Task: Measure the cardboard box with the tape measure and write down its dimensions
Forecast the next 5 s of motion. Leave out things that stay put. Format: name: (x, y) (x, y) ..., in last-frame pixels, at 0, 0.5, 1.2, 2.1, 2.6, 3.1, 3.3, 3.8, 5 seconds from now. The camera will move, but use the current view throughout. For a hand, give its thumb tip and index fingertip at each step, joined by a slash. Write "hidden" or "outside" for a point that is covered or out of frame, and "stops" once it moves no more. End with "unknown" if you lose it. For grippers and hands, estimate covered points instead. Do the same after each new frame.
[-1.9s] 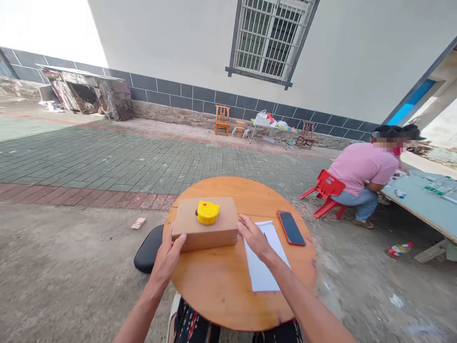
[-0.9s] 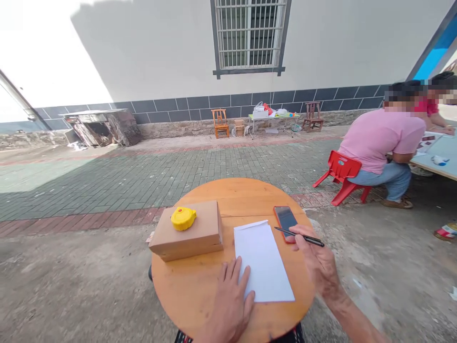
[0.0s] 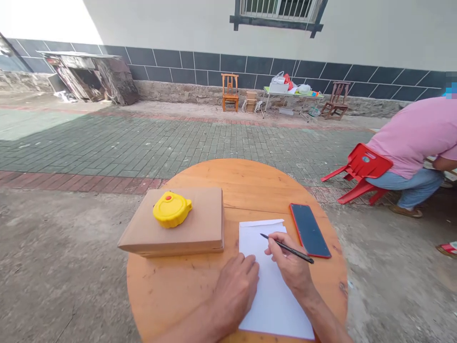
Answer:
black pen: (287, 248) (277, 241) (275, 241) (275, 241) (274, 241) (276, 241) stops
left hand: (251, 275)/(257, 276) (251, 272)/(257, 271) (252, 272)/(258, 265) stops
right hand: (271, 238)/(268, 239) (262, 235)/(260, 242) (260, 234)/(258, 241) (260, 235)/(258, 241) (259, 236)/(257, 243) (262, 234)/(259, 241) stops

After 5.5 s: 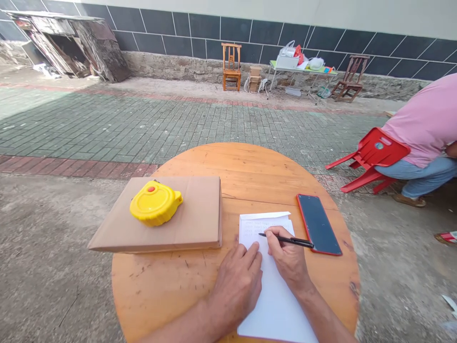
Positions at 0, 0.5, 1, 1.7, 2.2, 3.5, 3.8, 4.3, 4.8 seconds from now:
right hand: (268, 231)/(265, 238) (268, 231)/(264, 239) (268, 230)/(265, 239) (270, 231)/(267, 238) (269, 230)/(267, 238) (271, 229)/(269, 238) (272, 230)/(269, 237) (271, 230)/(269, 239) (276, 228)/(271, 223)

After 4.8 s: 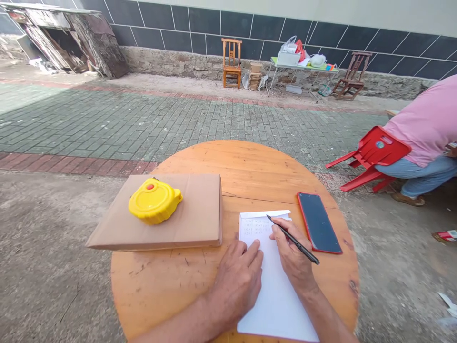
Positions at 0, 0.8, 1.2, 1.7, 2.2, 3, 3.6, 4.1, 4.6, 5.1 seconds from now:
brown cardboard box: (161, 212) (161, 212) (161, 212) (161, 212) (161, 212) (169, 222) (179, 269) outside stops
yellow tape measure: (154, 200) (154, 200) (154, 200) (154, 200) (154, 200) (178, 193) (264, 283) hidden hidden (256, 290)
black pen: (293, 240) (269, 284) stops
left hand: (254, 268)/(263, 261) (249, 263)/(252, 269) (250, 281)/(259, 274) (245, 304)/(255, 301) outside/(125, 334) (101, 232)/(118, 199) (106, 327)/(113, 273) unknown
right hand: (276, 226)/(272, 221) (300, 287)/(291, 265) (302, 288)/(291, 264) (310, 291)/(298, 268) (290, 287)/(286, 261) (157, 208)/(190, 181) (293, 305)/(280, 254) unknown

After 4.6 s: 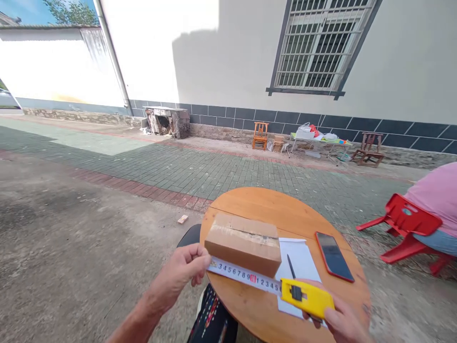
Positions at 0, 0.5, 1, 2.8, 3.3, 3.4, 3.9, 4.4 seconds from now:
brown cardboard box: (243, 244) (243, 244) (243, 244) (243, 244) (243, 244) (243, 244) (243, 236) (245, 215)
yellow tape measure: (306, 298) (289, 233) (305, 237) (248, 302) (254, 317) (254, 325) (243, 271) (260, 224)
left hand: (214, 256)/(204, 267) (216, 217)/(207, 225) (221, 218)/(209, 227) (253, 222)/(247, 224) (233, 233)/(234, 235) (232, 260)/(235, 263) (247, 213)/(247, 218) (254, 194)/(251, 192)
right hand: (320, 301)/(296, 285) (296, 229)/(289, 237) (311, 232)/(300, 239) unknown

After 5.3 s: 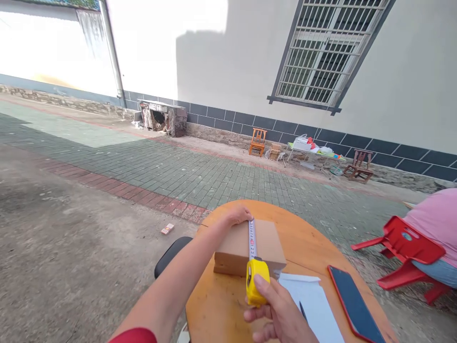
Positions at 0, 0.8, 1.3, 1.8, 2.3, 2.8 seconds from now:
yellow tape measure: (257, 281) (254, 297) (262, 300) (309, 337) (263, 239) (247, 238)
left hand: (253, 220)/(250, 219) (253, 219)/(250, 218) (257, 218)/(254, 220) (226, 247)/(226, 232) (224, 245)/(219, 229) (223, 246)/(220, 230)
right hand: (252, 272)/(250, 285) (253, 292)/(245, 302) (259, 304)/(253, 293) outside/(289, 304) (259, 254)/(259, 227) (276, 243)/(274, 242)

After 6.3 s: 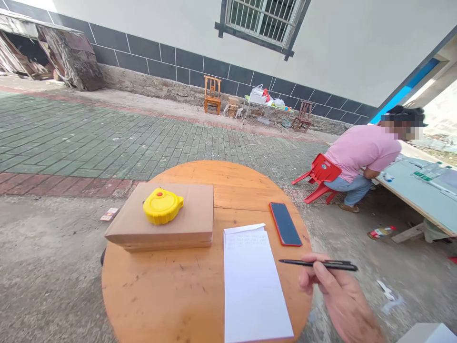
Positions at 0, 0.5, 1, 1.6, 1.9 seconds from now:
black pen: (318, 264) (329, 291) (288, 261) (271, 244) (269, 244)
right hand: (314, 264)/(303, 260) (302, 268)/(290, 262) (264, 249)/(259, 250) (254, 241)/(251, 247) (253, 241)/(250, 247)

